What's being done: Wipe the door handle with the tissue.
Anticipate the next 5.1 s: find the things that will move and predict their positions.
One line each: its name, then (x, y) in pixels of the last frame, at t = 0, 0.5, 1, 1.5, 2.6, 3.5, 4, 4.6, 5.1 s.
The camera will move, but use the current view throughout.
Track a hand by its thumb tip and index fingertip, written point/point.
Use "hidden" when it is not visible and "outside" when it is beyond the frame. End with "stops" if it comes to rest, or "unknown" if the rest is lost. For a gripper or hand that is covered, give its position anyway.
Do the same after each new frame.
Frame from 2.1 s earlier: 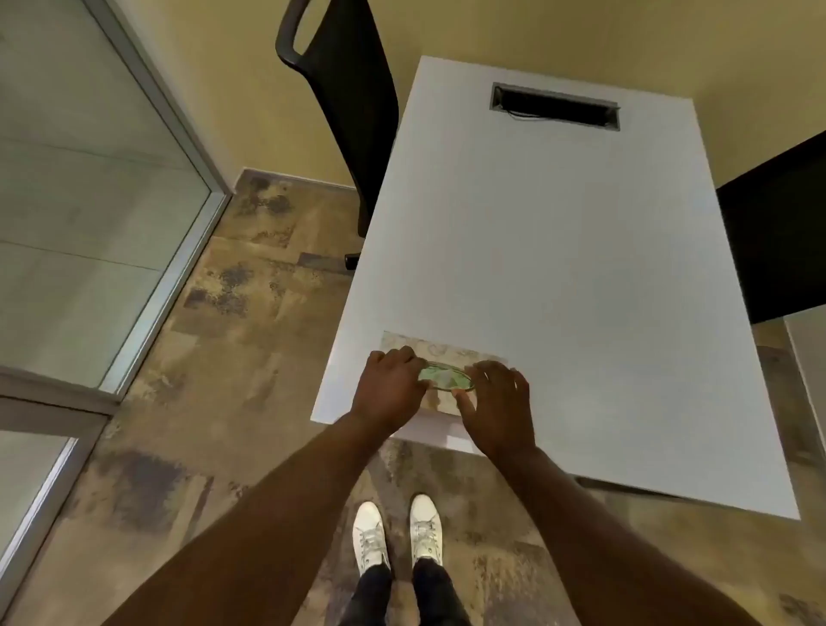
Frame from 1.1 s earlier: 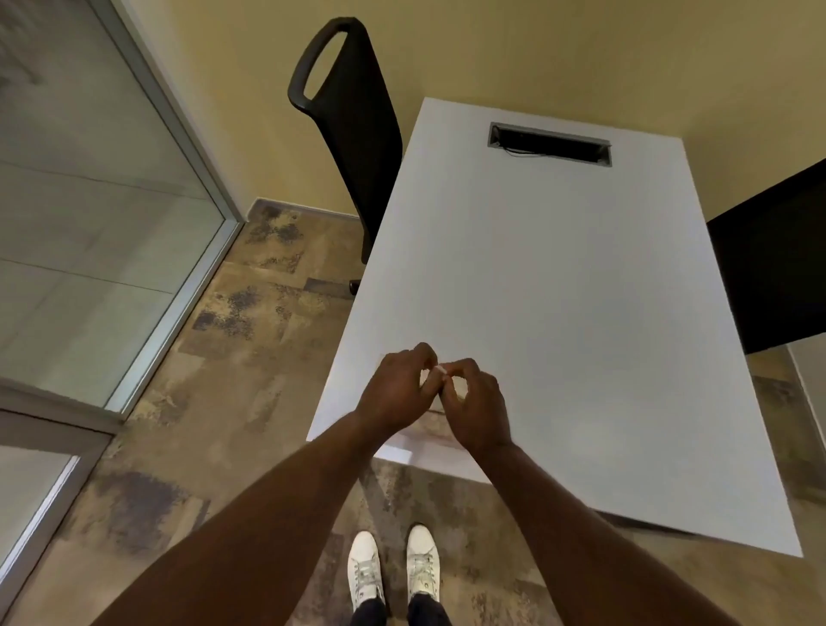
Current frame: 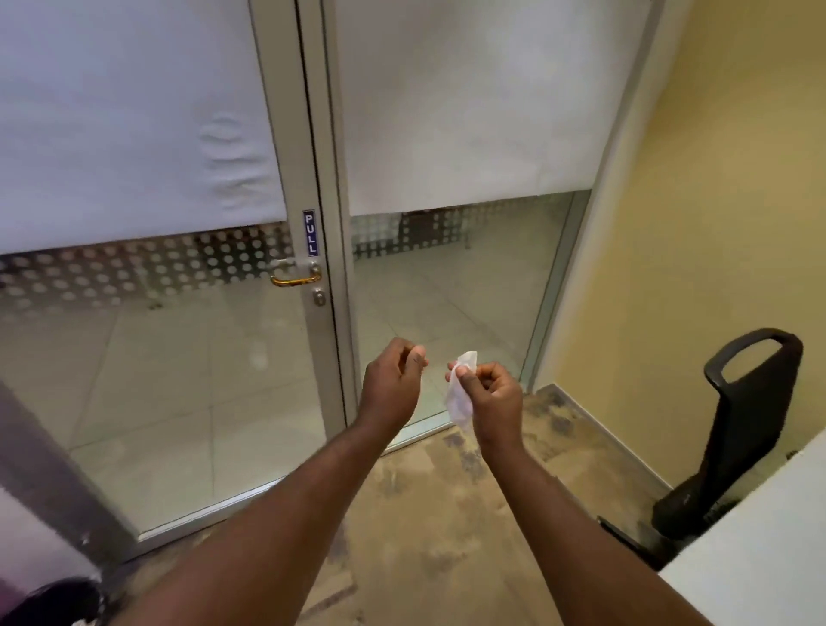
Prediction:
white tissue: (461, 388) (329, 303) (314, 285) (327, 280) (313, 266) (318, 280) (311, 281) (293, 284) (278, 284)
left hand: (418, 352)/(423, 362) (308, 304)/(311, 309) (295, 264)/(300, 257) (245, 169)/(227, 135) (238, 161)/(214, 124) stops
right hand: (461, 369)/(467, 384) (346, 294)/(347, 298) (302, 260)/(300, 284) (329, 268)/(322, 271) (309, 274)/(310, 271) (328, 286)/(321, 277) (324, 290)/(317, 274) (302, 288)/(301, 279) (287, 287)/(289, 282)

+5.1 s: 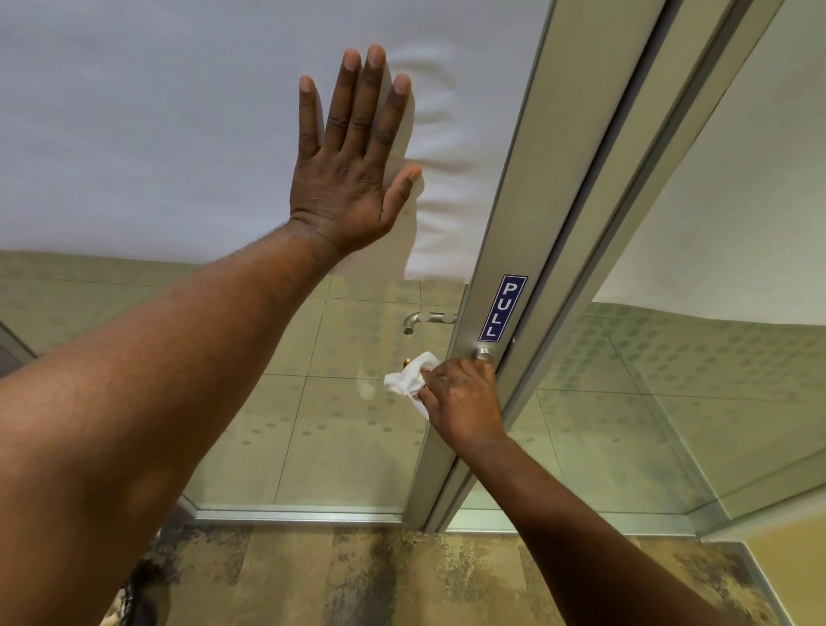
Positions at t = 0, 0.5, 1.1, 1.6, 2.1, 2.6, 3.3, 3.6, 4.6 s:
white tissue: (412, 379) (398, 363) (475, 361) (497, 389) (488, 383) (489, 368) (476, 396) (478, 434) (485, 373)
right hand: (424, 392)/(430, 380) (406, 363)/(421, 387) (478, 354)/(486, 364) (501, 388)/(495, 382) (498, 389)/(494, 374) (496, 370)/(488, 362) (485, 400)/(471, 393) (488, 425)/(484, 421) (497, 385)/(495, 363)

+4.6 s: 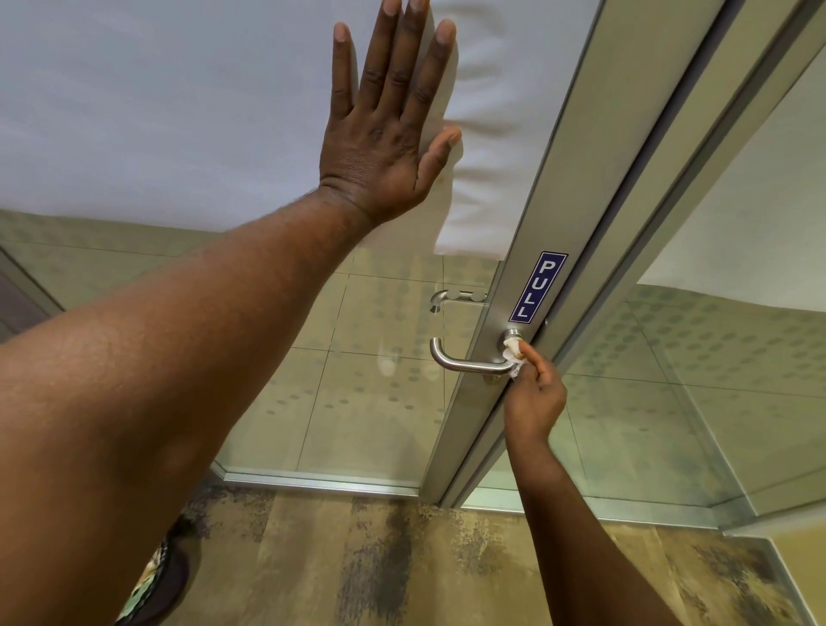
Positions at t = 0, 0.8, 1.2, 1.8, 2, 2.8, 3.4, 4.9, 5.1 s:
white tissue: (514, 355) (507, 350) (502, 364) (430, 347) (428, 333) (508, 334) (520, 338) (534, 362) (529, 349)
right hand: (526, 368)/(525, 346) (513, 346)/(516, 346) (501, 380)/(506, 360) (430, 356)/(432, 345) (430, 331)/(432, 337) (498, 343)/(505, 333) (526, 344)/(531, 334) (550, 367)/(550, 355) (543, 351)/(547, 341)

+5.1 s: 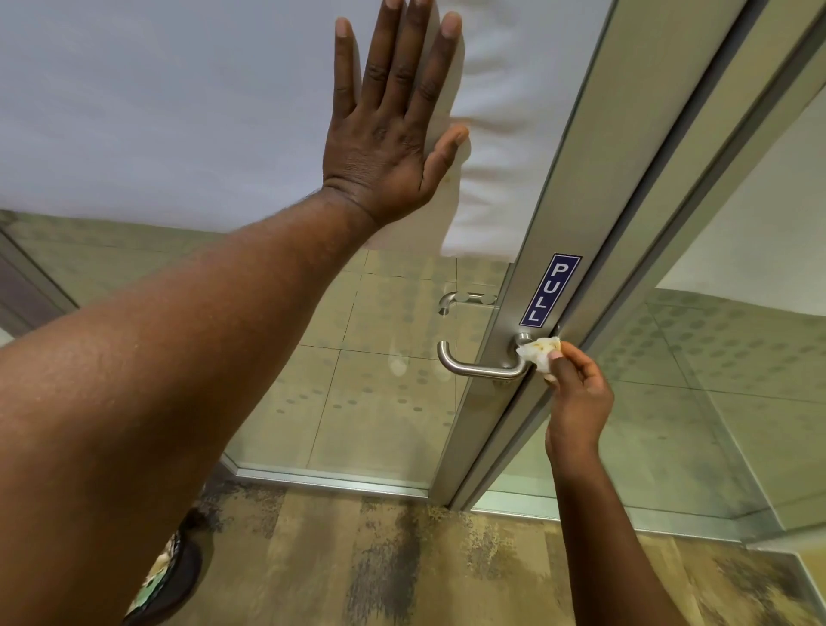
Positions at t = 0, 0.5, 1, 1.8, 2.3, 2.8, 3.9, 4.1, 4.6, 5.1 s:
white tissue: (541, 354) (521, 355) (497, 357) (533, 351) (522, 340) (551, 411) (562, 433) (565, 415) (521, 370) (484, 406)
left hand: (452, 110)/(421, 19) (452, 110)/(420, 18) (454, 111)/(424, 18) (452, 109)/(419, 18) (457, 110)/(426, 16) (460, 112)/(425, 17) (455, 111)/(423, 21) (455, 112)/(425, 19) (455, 112)/(426, 17) (463, 113)/(438, 5)
right hand: (555, 357)/(560, 346) (537, 358)/(531, 343) (497, 369)/(498, 360) (534, 360)/(538, 346) (516, 362)/(514, 336) (567, 420)/(555, 394) (570, 398)/(558, 401) (571, 397)/(558, 391) (524, 392)/(517, 360) (478, 408)/(475, 378)

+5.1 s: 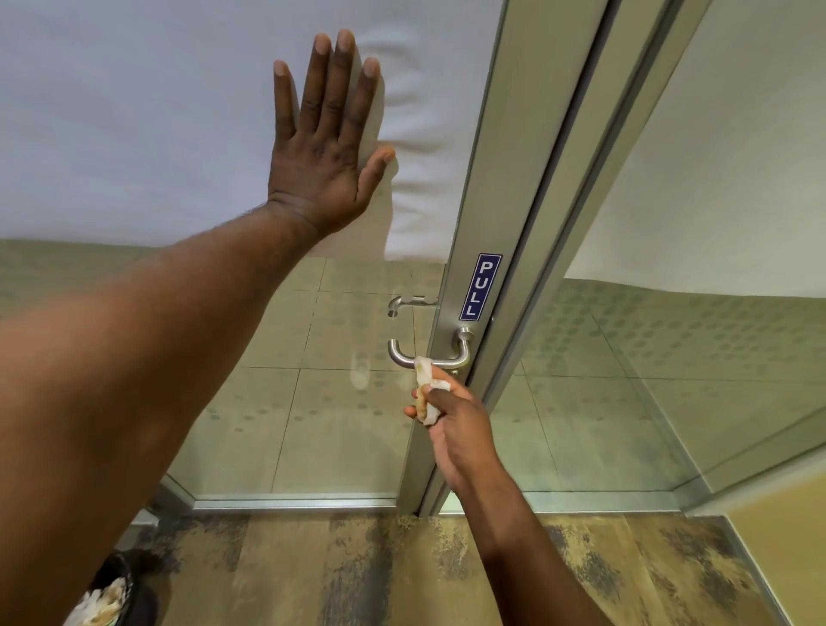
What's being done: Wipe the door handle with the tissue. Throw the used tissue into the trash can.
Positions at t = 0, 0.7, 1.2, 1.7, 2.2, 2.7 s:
white tissue: (429, 391) (394, 388) (148, 454) outside outside outside
left hand: (387, 140)/(359, 55) (373, 334)/(363, 280) (132, 487)/(133, 445) outside outside outside
right hand: (424, 393)/(419, 366) (388, 411)/(371, 366) (147, 471)/(138, 457) outside outside outside

